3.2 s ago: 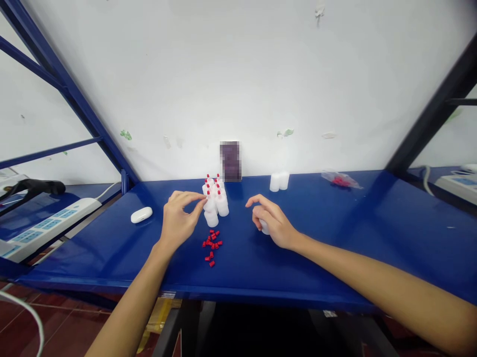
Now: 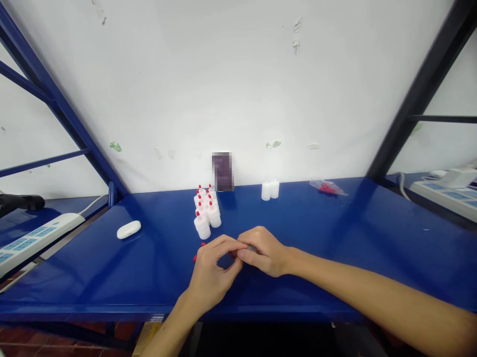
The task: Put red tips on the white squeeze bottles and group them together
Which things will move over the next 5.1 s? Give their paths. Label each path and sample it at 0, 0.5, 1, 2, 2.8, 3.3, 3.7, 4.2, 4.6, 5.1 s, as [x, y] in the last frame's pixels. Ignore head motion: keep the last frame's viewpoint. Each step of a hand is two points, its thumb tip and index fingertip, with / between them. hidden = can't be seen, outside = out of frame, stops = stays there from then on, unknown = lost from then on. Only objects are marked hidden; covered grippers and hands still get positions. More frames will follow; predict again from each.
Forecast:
white squeeze bottle: [246, 243] [245, 243] [217, 233] stops
white squeeze bottle: hidden hidden [253, 237] hidden [248, 251] [246, 253] [247, 252] [203, 225] [201, 227] [199, 229]
small red tip: [225, 245] [236, 244] [226, 236] [211, 222] stops
small red tip: hidden hidden hidden hidden [238, 240] hidden hidden hidden [196, 214] [196, 214]
left hand: [241, 253]/[250, 250] [234, 245]/[239, 242] [215, 227]/[217, 221] [193, 252]/[207, 243] [236, 242]/[238, 241] [243, 248]/[248, 246] [239, 245]/[242, 243] [210, 222]/[211, 217] [204, 232]/[206, 228] [208, 244]/[209, 250]
right hand: [236, 253]/[248, 262] [237, 244]/[234, 243] [243, 220]/[237, 225] [239, 236]/[233, 244] [237, 232]/[225, 234] [246, 248]/[229, 235] [237, 239]/[228, 231] [240, 223]/[233, 225] [243, 229]/[233, 232] [240, 235]/[232, 243]

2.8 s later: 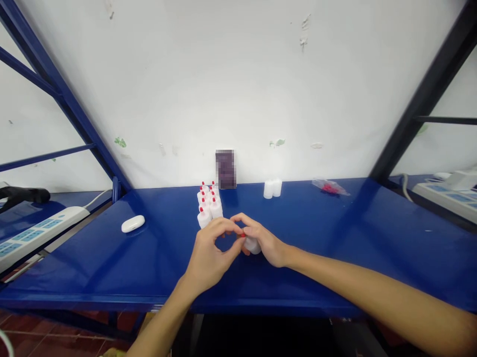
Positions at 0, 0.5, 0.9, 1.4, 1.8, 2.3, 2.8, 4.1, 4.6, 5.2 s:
white squeeze bottle: [253, 245] [251, 247] [252, 246] [208, 220] [206, 221] [203, 223] stops
white squeeze bottle: [277, 187] [277, 187] [277, 187] [277, 187] [277, 187] [277, 187] [277, 186] [281, 203] [240, 241] [245, 246]
small red tip: [242, 235] hidden hidden hidden [200, 209] [200, 209] [200, 209] [200, 209] hidden hidden
small red tip: hidden hidden hidden hidden hidden hidden hidden [203, 215] [230, 225] [242, 224]
left hand: [240, 237]/[242, 236] [246, 243]/[251, 241] [243, 240]/[246, 238] [213, 217]/[215, 213] [208, 226]/[210, 223] [212, 239]/[212, 245] [218, 232]/[220, 233] [203, 222]/[202, 219] [228, 227]/[231, 222] [249, 229]/[246, 231]
right hand: [241, 227]/[229, 229] [249, 243]/[233, 230] [241, 234]/[232, 226] [244, 219]/[237, 221] [247, 225]/[236, 228] [243, 231]/[236, 238] [278, 183]/[275, 181] [283, 193]/[279, 193] [238, 230]/[234, 237] [242, 217]/[231, 238]

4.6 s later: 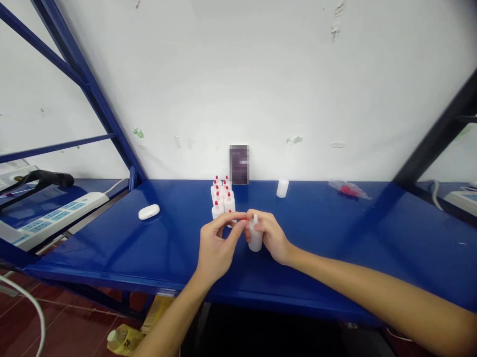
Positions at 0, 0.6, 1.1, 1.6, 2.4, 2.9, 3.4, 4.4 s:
white squeeze bottle: [255, 236] [263, 242] [268, 237] [270, 234] [265, 236] [262, 243] [265, 243] [267, 246]
white squeeze bottle: hidden hidden [260, 211] [231, 208] [232, 213] [232, 213] [232, 213] hidden
small red tip: [245, 219] [259, 219] hidden hidden [231, 208] [231, 208] [231, 208] hidden
small red tip: hidden hidden [223, 256] [223, 256] [223, 256] [214, 253] [242, 233] hidden
left hand: [244, 221]/[246, 217] [267, 224]/[263, 226] [258, 202]/[254, 205] [232, 204]/[229, 204] [203, 247]/[212, 245] [208, 255]/[213, 254] [235, 238]/[244, 235] [263, 233]/[261, 235]
right hand: [253, 225]/[249, 231] [259, 212]/[247, 232] [263, 207]/[252, 212] [265, 211]/[256, 214] [261, 216]/[251, 229] [253, 228]/[255, 250] [256, 226]/[259, 252] [256, 224]/[249, 242]

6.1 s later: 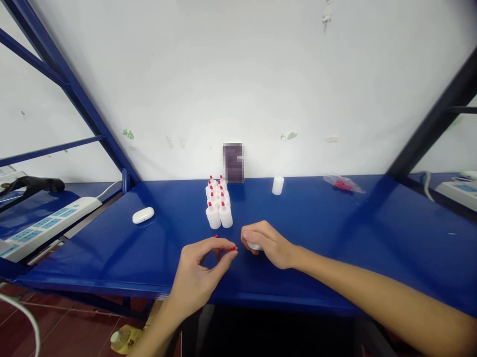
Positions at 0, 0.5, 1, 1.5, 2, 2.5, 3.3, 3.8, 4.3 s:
white squeeze bottle: [255, 244] [255, 238] [237, 240] [218, 243] [218, 245] [225, 249] [199, 242] [215, 237] [217, 237]
white squeeze bottle: hidden hidden hidden [258, 236] [259, 234] [253, 244] hidden hidden [269, 211]
small red tip: [235, 249] [224, 245] [213, 242] [201, 238] [208, 236] [215, 240] [196, 233] [212, 229] [214, 230]
left hand: [234, 252]/[235, 250] [248, 247]/[253, 246] [248, 252]/[254, 249] [209, 236]/[209, 239] [210, 238]/[211, 241] [214, 239]/[214, 244] [200, 235]/[199, 234] [216, 232]/[216, 233] [211, 236]/[213, 237]
right hand: [243, 232]/[254, 252] [243, 240]/[255, 251] [242, 248]/[257, 255] [248, 232]/[241, 239] [244, 232]/[247, 240] [237, 245]/[235, 238] [209, 245]/[218, 240] [239, 233]/[248, 232] [252, 214]/[263, 217]

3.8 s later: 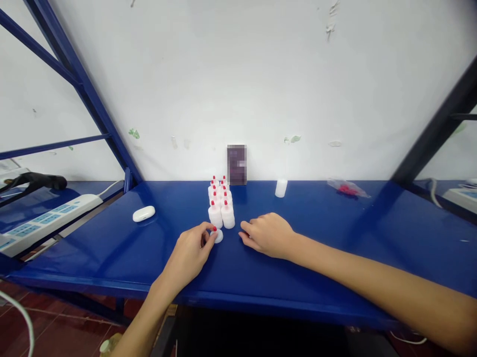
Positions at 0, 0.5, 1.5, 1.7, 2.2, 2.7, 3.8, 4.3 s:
white squeeze bottle: hidden [272, 212] [281, 248] [288, 254] [288, 255] hidden hidden [289, 260]
small red tip: hidden [265, 241] hidden hidden hidden hidden [264, 241] [254, 243]
left hand: [217, 232]/[217, 234] [213, 235]/[214, 236] [266, 239]/[267, 243] [281, 249]/[285, 249] [275, 246]/[281, 243] [275, 250]/[280, 247] [212, 218]/[212, 217] [247, 258]/[251, 244]
right hand: [240, 234]/[250, 233] [255, 215]/[266, 218] [273, 226]/[269, 255] [279, 241]/[269, 267] [274, 239]/[271, 258] [279, 252]/[256, 245] [268, 244]/[267, 241] [255, 244]/[255, 247]

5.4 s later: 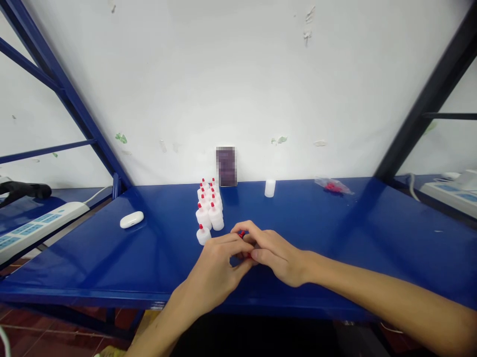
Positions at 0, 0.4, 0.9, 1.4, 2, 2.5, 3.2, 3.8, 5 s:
white squeeze bottle: hidden hidden hidden hidden [271, 243] [276, 204] hidden hidden hidden
white squeeze bottle: [270, 187] [270, 187] [270, 187] [270, 187] [270, 187] [270, 187] [270, 186] [271, 209] [264, 252]
small red tip: [249, 255] hidden hidden hidden [196, 220] [200, 222] stops
small red tip: hidden hidden hidden hidden hidden [248, 251] [248, 251] hidden [258, 247]
left hand: [256, 256]/[260, 260] [255, 256]/[263, 257] [255, 250]/[263, 254] [256, 251]/[267, 251] [198, 224]/[204, 217] [198, 222]/[202, 211] [247, 272]/[250, 264] [243, 256]/[238, 261] [259, 250]/[262, 249]
right hand: [251, 255]/[231, 240] [251, 256]/[229, 232] [252, 249]/[233, 233] [249, 248]/[236, 234] [258, 252]/[247, 247] [270, 193]/[265, 195] [270, 174]/[264, 171] [270, 201]/[263, 200] [257, 252]/[254, 264]

